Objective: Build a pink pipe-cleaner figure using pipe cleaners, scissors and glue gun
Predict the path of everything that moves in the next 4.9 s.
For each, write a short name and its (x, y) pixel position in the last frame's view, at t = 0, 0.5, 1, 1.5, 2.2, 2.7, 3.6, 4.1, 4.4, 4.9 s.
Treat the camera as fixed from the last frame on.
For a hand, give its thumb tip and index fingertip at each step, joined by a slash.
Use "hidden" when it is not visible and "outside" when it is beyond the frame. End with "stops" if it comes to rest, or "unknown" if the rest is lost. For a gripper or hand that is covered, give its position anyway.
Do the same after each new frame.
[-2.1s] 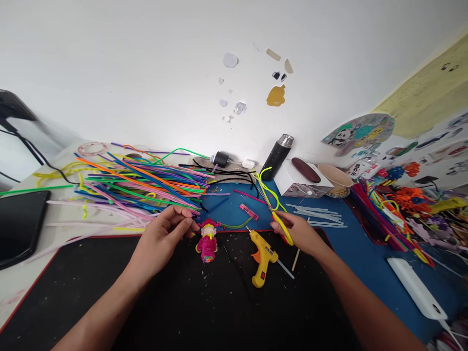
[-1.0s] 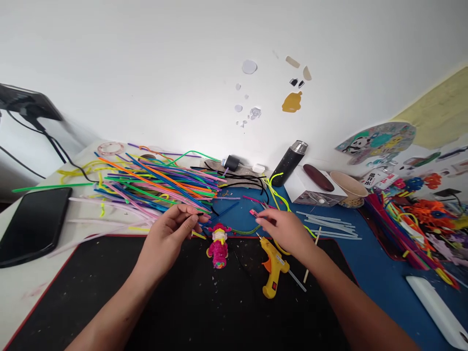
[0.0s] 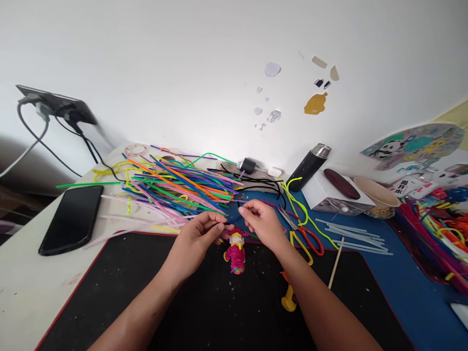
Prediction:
short black pipe-cleaner piece: (227, 223) (235, 234) (234, 234) (237, 238) stops
short black pipe-cleaner piece: (239, 205) (239, 226) (240, 233) (243, 243) (244, 245) stops
left hand: (229, 222)/(225, 223) (241, 235)/(235, 235) (241, 237)/(235, 222) (244, 239)/(237, 237) (243, 242)/(239, 234) (243, 242)/(236, 238) (246, 244)/(242, 243) (245, 241)/(230, 242) (248, 245)/(233, 242) (247, 246)/(232, 243)
right hand: (238, 206)/(241, 213) (237, 227)/(238, 234) (236, 232)/(236, 239) (239, 236)/(235, 244) (236, 244)/(240, 250) (241, 240)/(239, 250) stops

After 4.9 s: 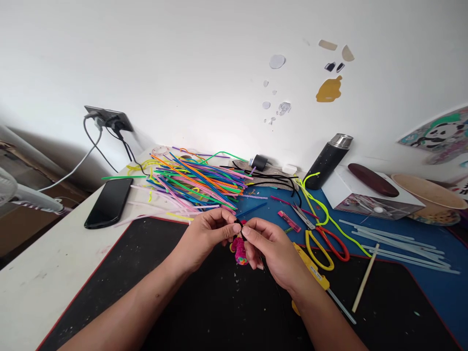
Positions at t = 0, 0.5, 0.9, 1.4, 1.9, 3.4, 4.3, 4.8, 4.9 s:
short black pipe-cleaner piece: (241, 227) (240, 233) (240, 228) (241, 229) (244, 228) hidden hidden (275, 214) (275, 214)
left hand: (247, 229)/(234, 228) (243, 225)/(236, 229) (238, 216)/(232, 220) (240, 218)/(233, 222) (240, 218)/(232, 222) (242, 216)/(234, 227) (245, 221)/(239, 228) (243, 221)/(241, 222) (243, 221)/(238, 226)
right hand: (240, 225)/(242, 239) (239, 226)/(240, 240) (243, 222)/(246, 239) (240, 226)/(242, 238) (246, 220)/(246, 237) (250, 221)/(250, 230) (253, 218)/(249, 225) (249, 226)/(247, 233) (252, 223)/(249, 230)

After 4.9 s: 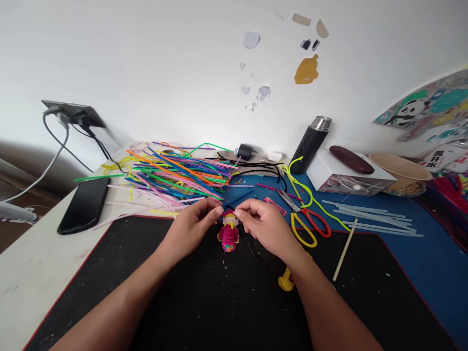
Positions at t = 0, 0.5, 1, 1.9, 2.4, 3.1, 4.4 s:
pink pipe-cleaner figure: (229, 233) (230, 233) (229, 235) (227, 233) (228, 228) (226, 220) (226, 214)
left hand: (226, 209)/(224, 215) (237, 229)/(222, 230) (235, 229)/(221, 239) (233, 229)/(222, 233) (233, 227)/(224, 228) (231, 218)/(224, 221) (223, 222)/(218, 216)
right hand: (236, 211)/(235, 217) (240, 214)/(238, 217) (238, 217)/(236, 221) (239, 218)/(238, 221) (239, 214)/(236, 217) (241, 205)/(239, 208) (231, 209)/(236, 214)

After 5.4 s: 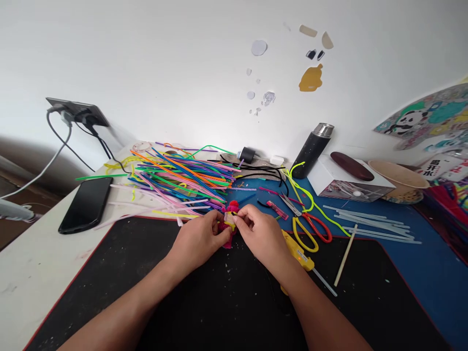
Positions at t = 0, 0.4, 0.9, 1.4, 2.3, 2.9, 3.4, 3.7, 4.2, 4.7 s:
short black pipe-cleaner piece: (233, 214) (233, 214) (235, 212) (238, 210) (234, 222) (234, 234) (235, 232) (231, 219) stops
left hand: (227, 228)/(222, 229) (227, 229)/(221, 230) (227, 224)/(222, 229) (233, 217)/(234, 216) (237, 230)/(231, 236) (233, 238)/(233, 247) (228, 232)/(231, 235) (227, 222)/(226, 228) (229, 224)/(227, 232) (230, 224)/(228, 229)
right hand: (237, 218)/(238, 221) (236, 217)/(238, 219) (237, 212)/(240, 217) (241, 205)/(244, 212) (235, 210)/(239, 223) (230, 220)/(237, 234) (230, 218)/(237, 231) (237, 209)/(235, 221) (230, 216)/(234, 224) (231, 214)/(237, 229)

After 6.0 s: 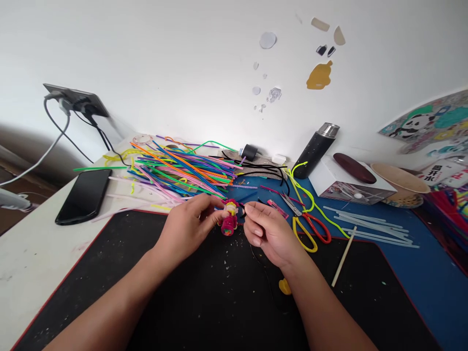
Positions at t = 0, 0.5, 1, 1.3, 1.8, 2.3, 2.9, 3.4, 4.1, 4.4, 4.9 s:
pink pipe-cleaner figure: (229, 220) (229, 219) (228, 216) (229, 208) (239, 209) (238, 211) (234, 211) (233, 212) (232, 205) stops
left hand: (227, 212)/(223, 210) (238, 228)/(223, 214) (226, 225)/(224, 218) (222, 212)/(219, 209) (223, 213)/(220, 208) (223, 214)/(223, 210) (219, 206)/(215, 204) (220, 210)/(216, 207) (213, 212)/(215, 208) stops
right hand: (244, 204)/(247, 217) (244, 203)/(247, 216) (245, 202)/(248, 213) (249, 200)/(251, 210) (249, 203)/(252, 213) (247, 206)/(252, 214) (247, 209)/(241, 207) (246, 212)/(239, 207) (254, 204)/(248, 201) (250, 211)/(245, 205) (249, 211)/(240, 204)

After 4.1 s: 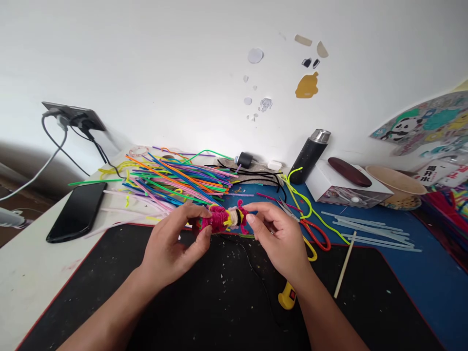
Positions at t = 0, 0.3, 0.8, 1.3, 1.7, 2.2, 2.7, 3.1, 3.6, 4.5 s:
short black pipe-cleaner piece: (239, 216) (238, 216) (240, 218) (238, 221) (238, 221) (237, 218) (236, 220) (235, 219) (236, 221) (229, 220)
left hand: (206, 225)/(208, 221) (206, 225)/(208, 221) (206, 226)/(208, 222) (208, 220)/(207, 215) (209, 219)/(207, 215) (209, 221)/(209, 217) (213, 221)/(212, 219) (214, 223)/(215, 219) (216, 225)/(218, 221) (213, 220)/(209, 220)
right hand: (248, 214)/(242, 211) (244, 221)/(239, 215) (243, 221)/(234, 215) (242, 221)/(234, 217) (241, 220)/(234, 216) (239, 223)/(233, 215) (238, 224)/(234, 219) (236, 222)/(238, 222) (241, 223)/(241, 228) (234, 224)/(235, 228)

